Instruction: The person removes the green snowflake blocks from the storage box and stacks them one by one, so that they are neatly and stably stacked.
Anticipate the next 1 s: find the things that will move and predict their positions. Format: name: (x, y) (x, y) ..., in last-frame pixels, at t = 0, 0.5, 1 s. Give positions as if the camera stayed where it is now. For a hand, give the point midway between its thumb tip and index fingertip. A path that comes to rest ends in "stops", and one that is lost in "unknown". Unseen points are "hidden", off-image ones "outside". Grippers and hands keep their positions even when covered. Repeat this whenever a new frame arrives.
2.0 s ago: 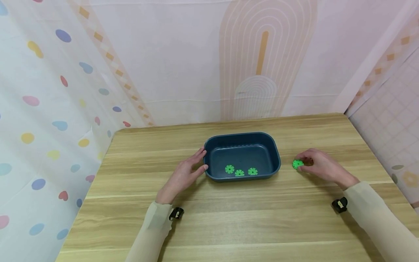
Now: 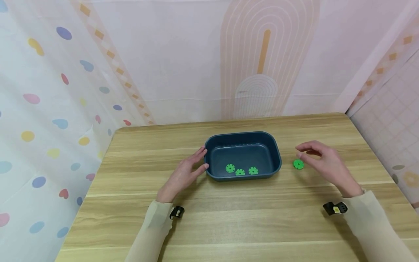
right hand: (285, 152) (270, 153) unknown

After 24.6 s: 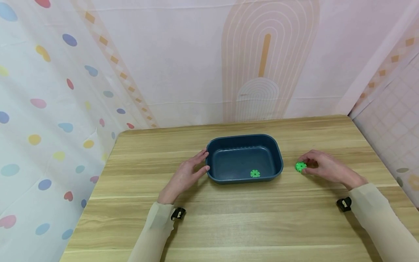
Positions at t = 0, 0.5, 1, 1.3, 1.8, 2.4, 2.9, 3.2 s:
right hand: (289, 167) (290, 166) (290, 163) (290, 159) (282, 161) (264, 168) (248, 174) (242, 172)

